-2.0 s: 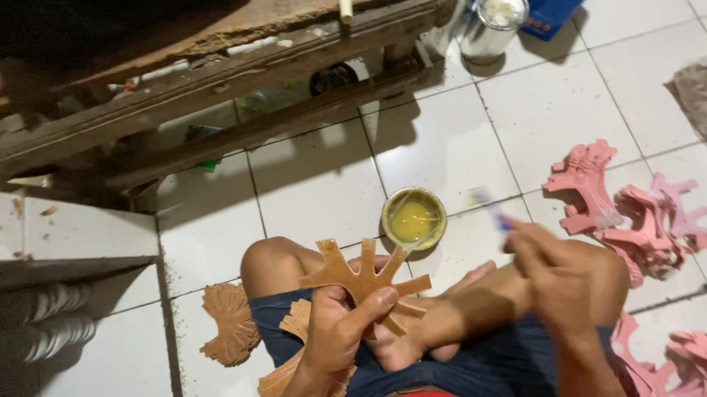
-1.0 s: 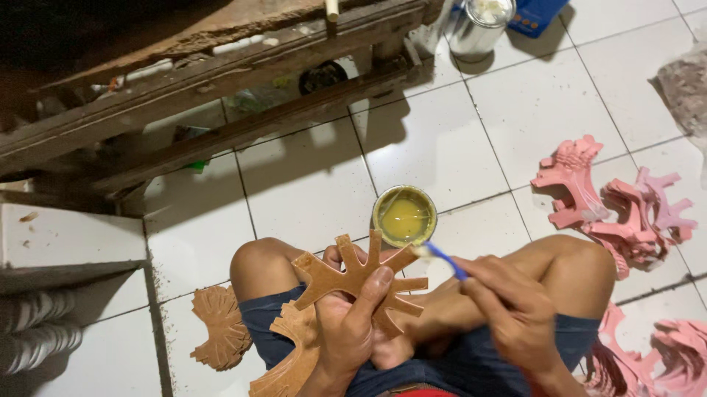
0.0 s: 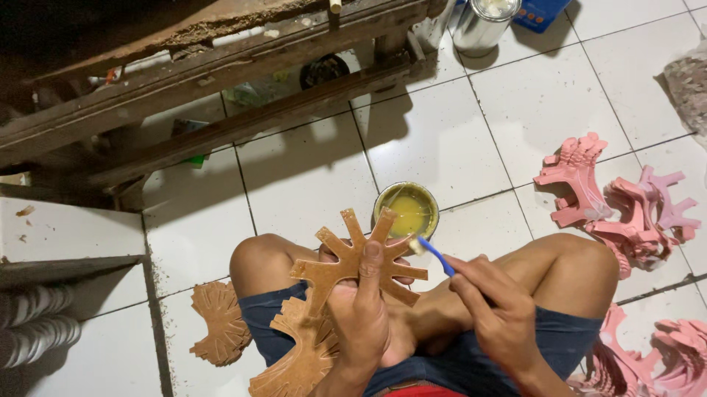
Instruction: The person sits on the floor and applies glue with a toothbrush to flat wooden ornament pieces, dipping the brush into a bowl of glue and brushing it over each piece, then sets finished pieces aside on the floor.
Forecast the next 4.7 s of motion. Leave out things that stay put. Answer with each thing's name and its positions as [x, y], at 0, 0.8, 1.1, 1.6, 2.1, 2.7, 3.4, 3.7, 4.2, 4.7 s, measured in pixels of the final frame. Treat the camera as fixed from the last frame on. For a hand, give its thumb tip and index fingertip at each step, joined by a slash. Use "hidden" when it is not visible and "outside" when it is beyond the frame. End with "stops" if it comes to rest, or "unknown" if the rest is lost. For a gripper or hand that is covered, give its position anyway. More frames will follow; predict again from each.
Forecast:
blue toothbrush: [441, 260] [422, 247] [421, 215] [539, 210] [444, 240] [456, 249] [443, 249] [452, 231] [606, 215] [566, 240]
brown pronged flat cutout: [356, 262] [340, 257] [334, 260] [312, 250] [362, 236] [368, 231] [355, 219] [366, 215] [471, 166] [599, 62]
left hand: [371, 245]/[367, 229] [353, 245]/[373, 240] [309, 254]/[336, 236] [338, 255]/[339, 242] [385, 238]/[395, 227] [393, 235]/[397, 208] [383, 227]/[396, 216] [393, 229]/[401, 218] [461, 184]/[462, 185] [573, 86]/[570, 90]
right hand: [457, 277]/[450, 255] [442, 263]/[434, 244] [430, 222]/[427, 213] [538, 233]/[539, 217] [461, 260]/[455, 235] [445, 258]/[442, 257] [458, 262]/[452, 238] [470, 248]/[465, 232] [607, 229]/[584, 232] [581, 254]/[558, 235]

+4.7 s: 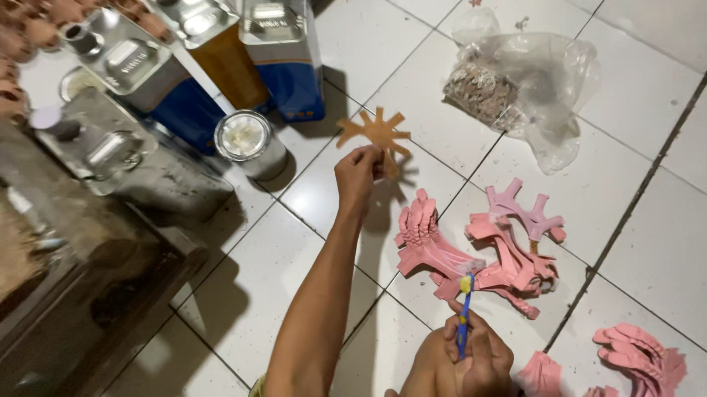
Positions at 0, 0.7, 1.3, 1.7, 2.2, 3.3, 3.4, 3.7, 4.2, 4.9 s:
blue toothbrush: [464, 313] [451, 330] [443, 331] [442, 328] [442, 330] [430, 283] [427, 288] [339, 359] [315, 389] [429, 343]
brown pronged flat cutout: [378, 133] [380, 128] [389, 121] stops
left hand: [376, 156]/[379, 157] [392, 156]/[391, 145] [397, 138]/[398, 134] [394, 137]/[397, 129] [390, 135]/[398, 128] [303, 361]/[298, 334] outside outside outside outside
right hand: [483, 329]/[456, 306] [470, 335]/[444, 319] [457, 336]/[435, 322] [453, 330]/[433, 316] [450, 330]/[430, 317] [438, 301]/[428, 287] [433, 310]/[423, 301] [356, 370]/[347, 350] outside/[322, 386] [453, 380]/[438, 352]

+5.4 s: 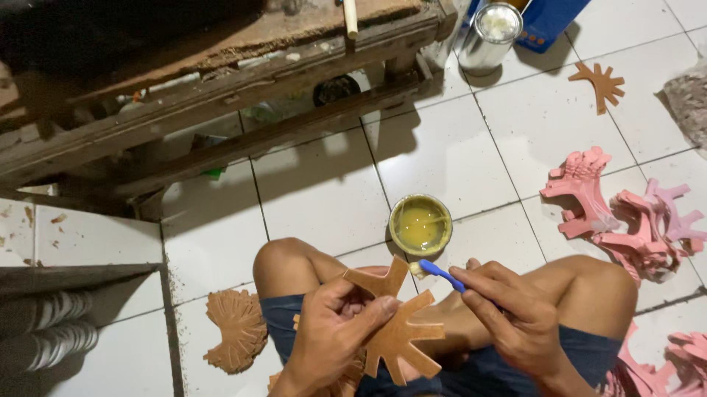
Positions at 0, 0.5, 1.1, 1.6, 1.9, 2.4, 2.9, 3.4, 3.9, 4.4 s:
blue toothbrush: [451, 280] [456, 270] [480, 272] [480, 272] [469, 268] [534, 234] [483, 270] [486, 281] [489, 267] [501, 252]
brown pronged flat cutout: [392, 325] [400, 325] [400, 302] [405, 289] [409, 296] [395, 287] [393, 288] [392, 285] [390, 286] [379, 271]
left hand: [389, 303]/[392, 282] [401, 303]/[406, 287] [399, 294]/[408, 273] [409, 291]/[415, 274] [419, 304]/[424, 275] [407, 296]/[410, 272] [415, 295]/[421, 270] [412, 281]/[396, 254] [407, 280]/[393, 260] [400, 266]/[393, 244]
right hand: [469, 297]/[458, 272] [475, 295]/[465, 269] [499, 286]/[490, 264] [494, 289]/[486, 266] [491, 287]/[482, 265] [535, 261]/[532, 242] [494, 287]/[485, 266] [503, 298]/[495, 276] [501, 291]/[494, 269] [510, 274]/[499, 256]

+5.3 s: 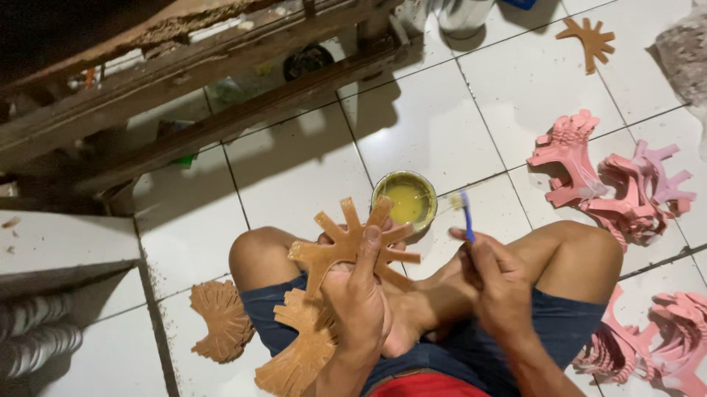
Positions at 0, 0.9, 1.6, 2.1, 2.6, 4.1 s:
blue toothbrush: [468, 224] [421, 210] [450, 235] [498, 222] [452, 242] [449, 248]
brown pronged flat cutout: [351, 247] [332, 251] [361, 243] [356, 234] [360, 228] [368, 223]
left hand: [374, 232]/[378, 216] [339, 253]/[342, 242] [372, 242]/[389, 250] [376, 242]/[376, 221] [383, 235]/[388, 218] [382, 233]/[386, 215]
right hand: [466, 246]/[450, 234] [436, 223]/[432, 212] [463, 253]/[458, 229] [503, 242]/[496, 223] [465, 262]/[460, 241] [429, 263]/[430, 257]

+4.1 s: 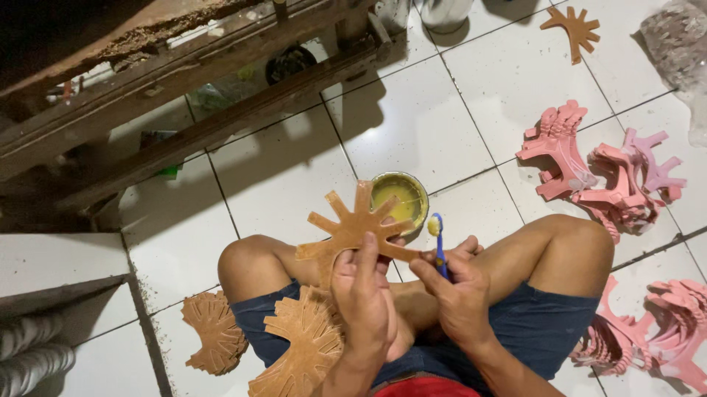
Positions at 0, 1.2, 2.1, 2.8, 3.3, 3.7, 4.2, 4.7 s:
blue toothbrush: [440, 248] [427, 233] [528, 221] [450, 185] [420, 204] [631, 163] [440, 236] [449, 221]
brown pronged flat cutout: [356, 228] [338, 219] [396, 110] [396, 125] stops
brown pronged flat cutout: hidden hidden hidden [221, 315] [167, 328] [354, 272] [394, 316] [394, 320]
left hand: [369, 239]/[373, 220] [365, 229]/[362, 211] [394, 136]/[389, 134] [221, 333]/[196, 337] [176, 340]/[158, 334] [331, 261]/[334, 253] [393, 281]/[395, 252] [391, 284]/[394, 254]
right hand: [420, 265]/[421, 259] [446, 254]/[441, 233] [539, 228]/[519, 224] [459, 201]/[454, 191] [432, 214]/[431, 209] [621, 197]/[610, 193] [461, 261]/[450, 237] [474, 242]/[466, 218]

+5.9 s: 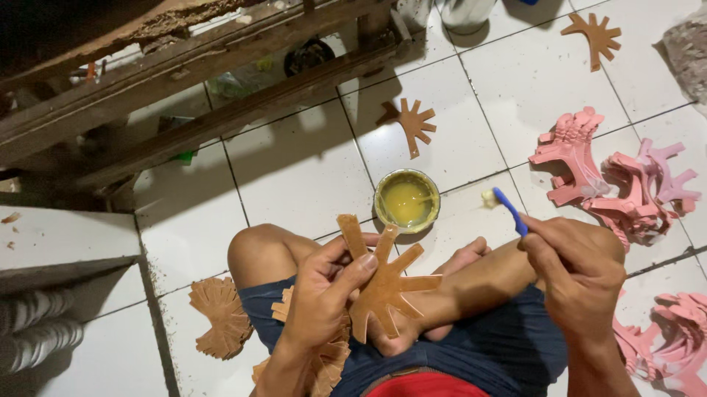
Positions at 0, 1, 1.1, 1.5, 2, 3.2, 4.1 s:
blue toothbrush: [517, 218] [461, 248] [457, 259] [463, 227] [467, 248] [460, 246] [513, 242]
brown pronged flat cutout: [382, 282] [390, 281] [392, 281] [389, 286] [384, 277] [376, 277] [365, 269]
left hand: [370, 258]/[383, 241] [390, 278]/[407, 255] [391, 278]/[409, 255] [384, 279]/[400, 253] [394, 285]/[395, 251] [389, 278]/[400, 247] [375, 263]/[381, 230]
right hand: [523, 238]/[519, 220] [477, 268]/[468, 248] [479, 268]/[467, 248] [491, 248]/[482, 230] [487, 268]/[477, 245] [477, 266]/[469, 247] [525, 260]/[520, 243]

